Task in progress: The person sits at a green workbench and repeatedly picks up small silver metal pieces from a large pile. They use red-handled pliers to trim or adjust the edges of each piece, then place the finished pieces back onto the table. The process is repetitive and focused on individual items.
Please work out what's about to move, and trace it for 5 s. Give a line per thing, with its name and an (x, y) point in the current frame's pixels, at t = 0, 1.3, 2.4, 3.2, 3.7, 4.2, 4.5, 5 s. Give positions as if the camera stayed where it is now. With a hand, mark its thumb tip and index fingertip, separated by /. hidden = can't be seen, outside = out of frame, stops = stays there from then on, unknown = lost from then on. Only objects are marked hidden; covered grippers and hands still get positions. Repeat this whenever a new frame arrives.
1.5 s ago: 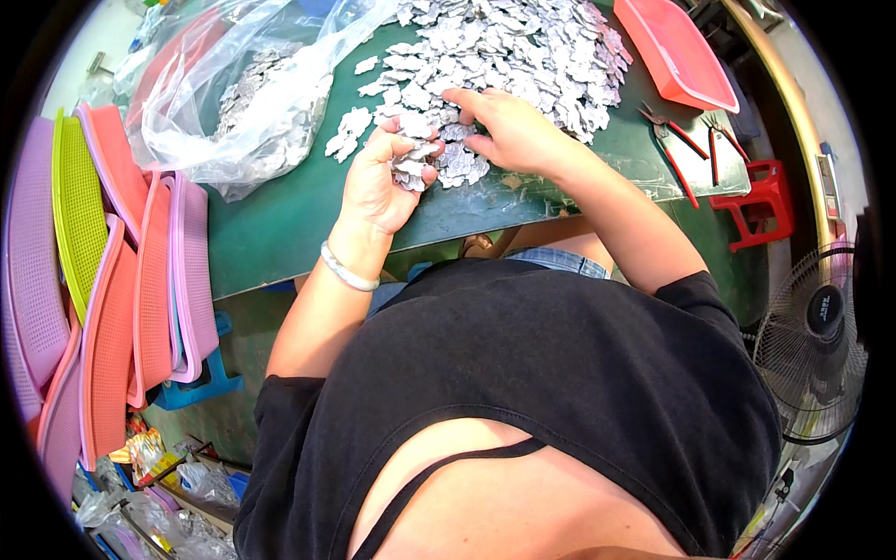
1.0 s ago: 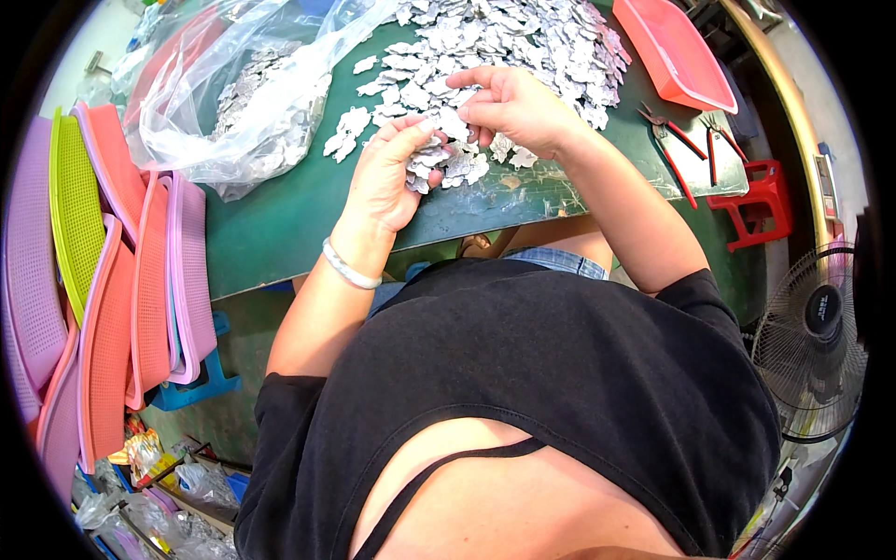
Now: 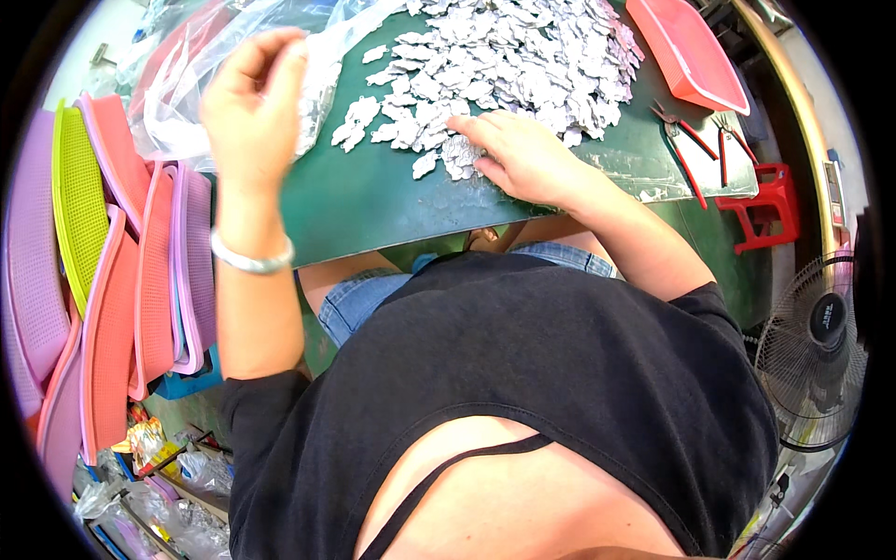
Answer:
left hand: (305, 48)/(303, 38) (420, 162)/(432, 155) (399, 155)/(431, 157) (408, 166)/(416, 158) (413, 169)/(424, 161) (429, 164)/(437, 165) (431, 159)/(430, 167) (409, 168)/(413, 158)
right hand: (482, 161)/(454, 121) (500, 162)/(472, 125) (479, 146)/(445, 106) (473, 171)/(447, 126) (476, 177)/(445, 143) (472, 142)/(453, 103) (454, 147)/(435, 110) (466, 144)/(432, 117)

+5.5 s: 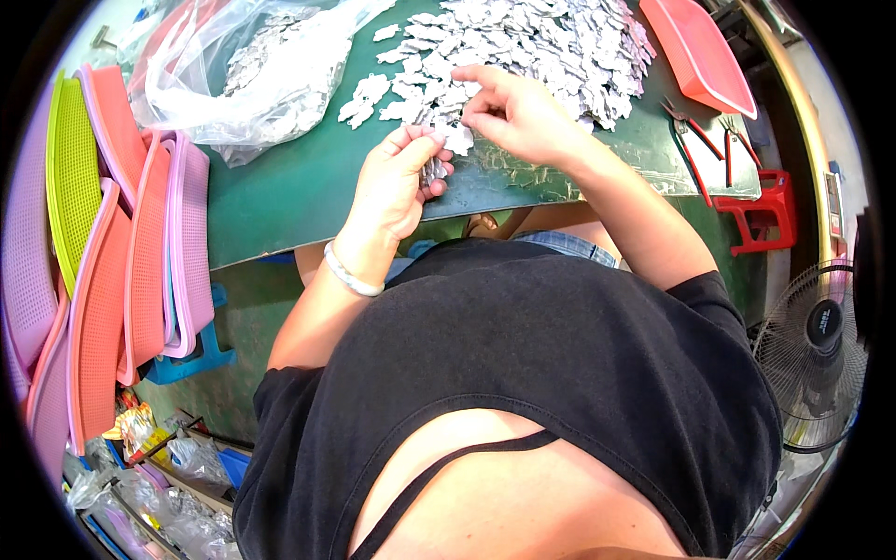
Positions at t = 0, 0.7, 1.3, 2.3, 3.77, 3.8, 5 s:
handful of silver metal pieces: (431, 171) (412, 174) (402, 174) (387, 166) (412, 161) stops
left hand: (435, 136)/(435, 138) (415, 139)/(414, 139) (401, 140)/(402, 145) (381, 137)/(384, 135) (418, 136)/(416, 125) stops
right hand: (473, 128)/(452, 83) (468, 136)/(441, 109) (446, 148)/(414, 118) (459, 123)/(423, 87) (474, 117)/(446, 87) (475, 115)/(447, 86) (471, 111)/(451, 78)

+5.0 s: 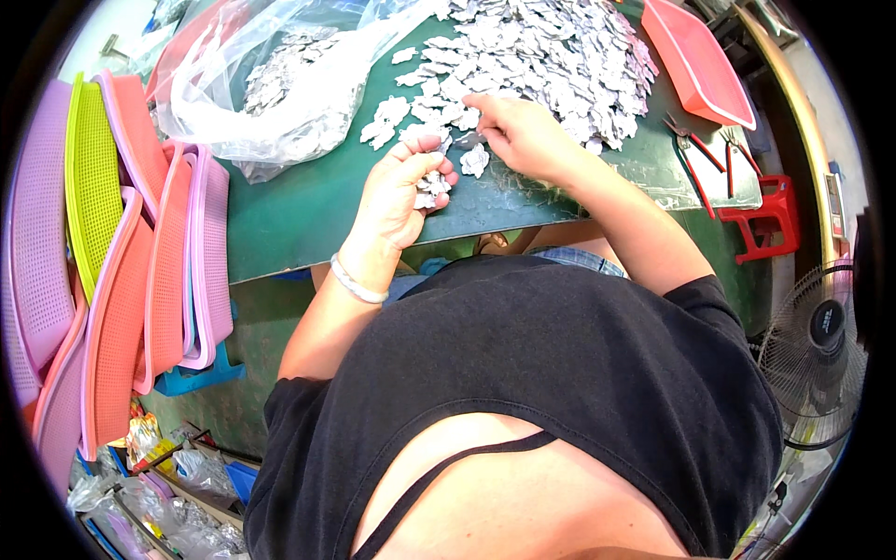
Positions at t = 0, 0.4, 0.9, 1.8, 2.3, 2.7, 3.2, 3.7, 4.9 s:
handful of silver metal pieces: (431, 186) (434, 187) (426, 183) (439, 189) (435, 191) (448, 183) (459, 175) (466, 160) hidden
left hand: (436, 153)/(438, 147) (440, 149)/(442, 150) (419, 154)/(431, 152) (443, 161)/(444, 154) (438, 162)/(443, 154) (462, 158)/(455, 151) (471, 158)/(466, 147) (493, 159)/(481, 148) (477, 107)/(478, 101)
right hand: (486, 134)/(466, 102) (491, 157)/(456, 120) (492, 166)/(458, 139) (492, 170)/(462, 138) (484, 142)/(469, 119) (478, 148)/(461, 116) (499, 152)/(479, 120) (510, 157)/(492, 119) (568, 106)/(561, 71)

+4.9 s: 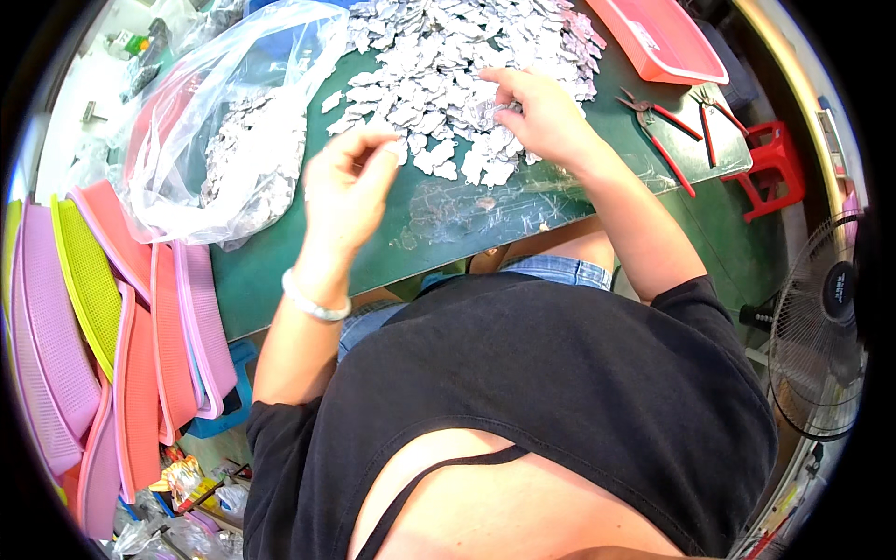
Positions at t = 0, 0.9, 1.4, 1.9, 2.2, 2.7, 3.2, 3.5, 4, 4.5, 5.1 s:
red-handled pliers: (655, 126) (655, 126) (655, 126) (655, 126) (655, 126) (655, 126) (655, 126) (655, 126) (655, 126) (662, 131) (416, 247)
few silver metal pieces: hidden (440, 170) (451, 174) (437, 177) (435, 176) (419, 169) (383, 149) hidden hidden hidden hidden
single silver metal piece: hidden hidden hidden hidden hidden (450, 167) (461, 164) (479, 156) (453, 163) (423, 181) (328, 226)
left hand: (392, 147)/(395, 139) (416, 143)/(448, 142) (440, 154)/(460, 149) (409, 160)/(441, 150) (432, 176)/(439, 149) (440, 168)/(434, 149) (377, 134)/(377, 117) (223, 93)/(198, 73) (456, 163)/(472, 163) (426, 181)/(440, 182) (336, 226)/(354, 227)
right hand: (502, 112)/(485, 77) (491, 111)/(476, 76) (480, 125)/(457, 94) (472, 148)/(441, 117) (466, 153)/(442, 121) (463, 164)/(456, 134) (476, 161)/(473, 133) (493, 157)/(491, 128) (606, 145)/(631, 97) (651, 142)/(664, 111) (436, 282)/(405, 249)

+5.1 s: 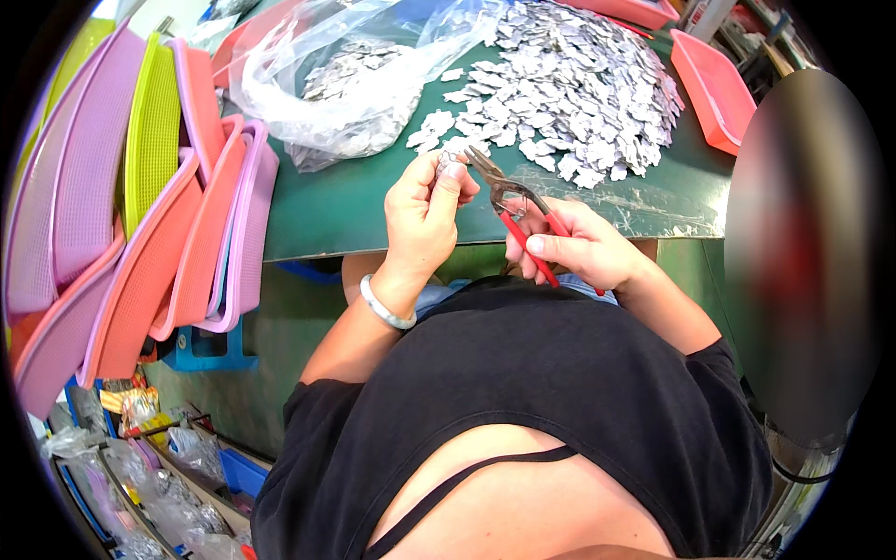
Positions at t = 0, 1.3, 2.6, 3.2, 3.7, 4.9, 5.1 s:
red-handled pliers: (519, 210) (506, 200) (494, 192) (487, 185) (524, 174) (538, 183) (541, 182)
single silver metal piece: (449, 162) (445, 155) (436, 143) (430, 140) (422, 138) (470, 171) (475, 169)
left hand: (460, 163)/(470, 173) (447, 157)/(452, 143) (441, 153)/(441, 146) (430, 152)/(428, 145) (428, 137)/(443, 146) (467, 168)/(476, 198) (470, 160)/(482, 190)
right hand: (534, 242)/(505, 211) (504, 228)/(480, 212) (493, 218)/(476, 201) (491, 210)/(475, 189) (524, 206)/(513, 168) (554, 194)/(527, 142) (551, 194)/(526, 142)

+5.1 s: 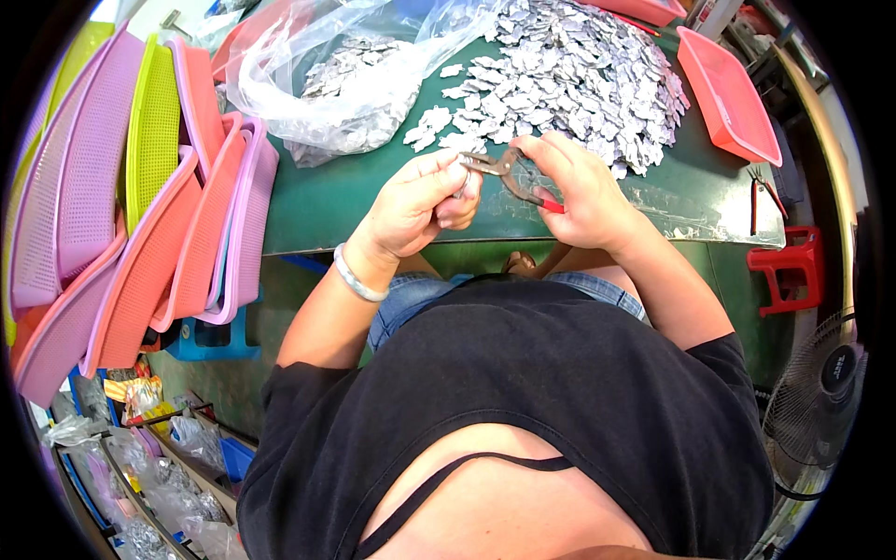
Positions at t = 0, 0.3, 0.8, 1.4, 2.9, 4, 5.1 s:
red-handled pliers: (533, 181) (551, 161) (539, 162) (537, 180) (708, 173) stops
single silver metal piece: (462, 168) (449, 128) (459, 138) (467, 163) (486, 139) (465, 148) (462, 161)
left hand: (457, 160)/(470, 190) (455, 131)/(475, 146) (464, 140)/(478, 154) (460, 151)/(478, 177) (488, 141)/(497, 127) (457, 152)/(461, 145) (459, 166)/(463, 162)
right hand: (544, 193)/(517, 140) (554, 191)/(544, 136) (550, 191)/(549, 137) (544, 197)/(533, 143) (770, 520)/(733, 549) (775, 506)/(749, 529) (694, 198)/(721, 165)

